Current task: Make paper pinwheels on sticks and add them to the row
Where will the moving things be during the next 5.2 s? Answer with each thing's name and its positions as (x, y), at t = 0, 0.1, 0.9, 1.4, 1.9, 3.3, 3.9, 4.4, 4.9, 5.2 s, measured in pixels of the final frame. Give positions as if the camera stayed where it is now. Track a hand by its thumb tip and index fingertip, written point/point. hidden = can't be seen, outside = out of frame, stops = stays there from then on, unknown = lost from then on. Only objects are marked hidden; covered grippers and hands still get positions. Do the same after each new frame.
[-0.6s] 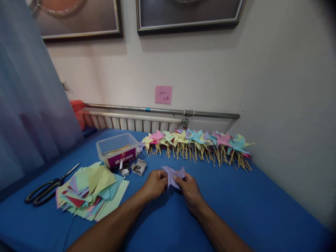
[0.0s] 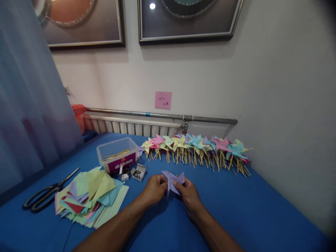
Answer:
purple paper pinwheel on a stick: (173, 181) (173, 181) (172, 181) (172, 181) (173, 181) (173, 182) (174, 181) (179, 176) (183, 175) (182, 173)
left hand: (168, 185)/(167, 186) (168, 184)/(167, 186) (170, 184)/(168, 187) (171, 183)/(169, 189) (172, 184)/(169, 189) (171, 183)/(169, 189) (168, 184)/(167, 189) (171, 184)/(168, 187) (168, 191)/(168, 194) (169, 190)/(167, 193)
right hand: (172, 179)/(172, 179) (172, 179)/(172, 179) (172, 180)/(172, 179) (172, 180)/(172, 179) (172, 180)/(172, 179) (172, 180)/(172, 179) (173, 180)/(173, 178) (178, 175)/(177, 174) (182, 173)/(183, 170) (184, 170)/(183, 172)

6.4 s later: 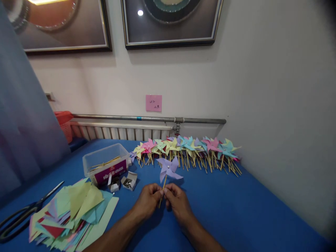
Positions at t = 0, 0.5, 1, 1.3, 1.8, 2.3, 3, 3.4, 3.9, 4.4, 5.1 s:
purple paper pinwheel on a stick: (169, 168) (169, 168) (169, 168) (169, 168) (169, 167) (169, 166) (169, 165) (173, 165) (173, 165) (173, 164) (169, 160)
left hand: (166, 188)/(162, 196) (166, 189)/(162, 196) (167, 189)/(162, 196) (167, 189)/(162, 196) (167, 192)/(163, 197) (167, 193)/(163, 199) (168, 192)/(162, 197) (169, 197)/(161, 198) (168, 193)/(165, 199) stops

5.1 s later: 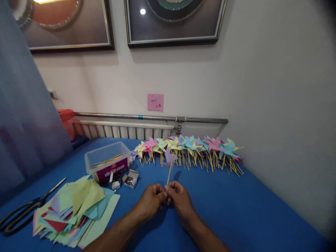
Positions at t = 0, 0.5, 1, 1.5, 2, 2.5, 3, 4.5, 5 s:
purple paper pinwheel on a stick: (171, 158) (173, 159) (172, 160) (175, 162) (174, 162) (162, 149) (160, 141) (159, 144) (159, 144)
left hand: (168, 193)/(165, 197) (169, 192)/(166, 197) (168, 195)/(162, 195) (164, 191)/(162, 195) (162, 191)/(161, 196) (156, 172)/(157, 173) (153, 160)/(153, 160) (159, 199)/(160, 201) (158, 197)/(160, 199)
right hand: (164, 183)/(167, 190) (165, 182)/(167, 190) (165, 183)/(168, 190) (165, 183)/(167, 189) (163, 183)/(166, 190) (163, 183)/(164, 188) (162, 184)/(164, 189) (163, 184)/(167, 195) (163, 185)/(167, 197)

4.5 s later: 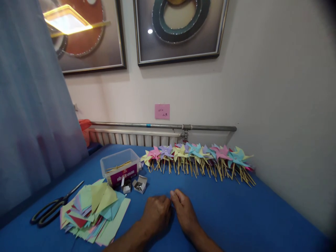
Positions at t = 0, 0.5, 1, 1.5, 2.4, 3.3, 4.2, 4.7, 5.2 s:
yellow paper square with slits: (103, 197) (103, 197) (103, 197) (103, 197) (103, 197) (101, 196) (177, 195) stops
left hand: (167, 206)/(168, 208) (166, 204)/(168, 206) (165, 203)/(166, 206) (165, 203)/(164, 205) (167, 204)/(165, 205) (92, 192)/(93, 193) (171, 186)/(166, 189) stops
right hand: (171, 191)/(175, 202) (171, 191)/(175, 203) (171, 192)/(175, 204) (171, 192)/(175, 204) (173, 193)/(176, 204) (177, 191)/(180, 203) (189, 182)/(174, 185) (180, 187)/(176, 185) (179, 187)/(174, 186)

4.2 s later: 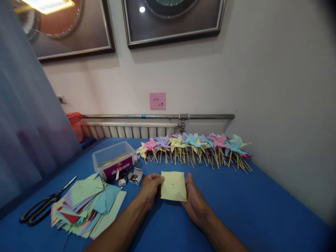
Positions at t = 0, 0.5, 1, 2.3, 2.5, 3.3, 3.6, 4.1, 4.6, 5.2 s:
left hand: (166, 177)/(162, 181) (168, 179)/(164, 181) (166, 180)/(163, 181) (164, 185)/(171, 185) (164, 185)/(171, 185) (169, 182)/(168, 185) (171, 184)/(167, 186) (170, 183)/(166, 186) (171, 183)/(167, 186) (173, 184)/(169, 188)
right hand: (185, 173)/(170, 176) (176, 178)/(172, 176) (175, 178)/(170, 177) (176, 178)/(170, 180) (174, 180)/(170, 179) (174, 182)/(172, 179) (173, 184)/(171, 181) (172, 184)/(170, 181) (173, 184)/(171, 179) (176, 179)/(181, 183)

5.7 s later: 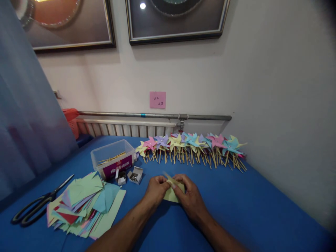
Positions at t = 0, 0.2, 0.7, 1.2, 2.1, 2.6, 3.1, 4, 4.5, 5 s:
yellow paper square with slits: (173, 188) (173, 188) (174, 188) (173, 188) (174, 189) (174, 190) (171, 186) (171, 186) (165, 180) (168, 181)
left hand: (173, 182)/(168, 185) (173, 182)/(168, 185) (172, 183)/(168, 185) (171, 184)/(167, 185) (176, 183)/(169, 186) (178, 185)/(169, 187) (172, 182)/(167, 183) (170, 182)/(166, 184) (166, 178)/(162, 178) (168, 182)/(166, 184)
right hand: (172, 183)/(173, 184) (177, 179)/(173, 180) (179, 175)/(176, 179) (173, 181)/(174, 179) (173, 180)/(177, 182) (172, 181)/(177, 184) (172, 181)/(174, 173) (174, 179)/(179, 184) (175, 184)/(169, 180) (174, 180)/(173, 185)

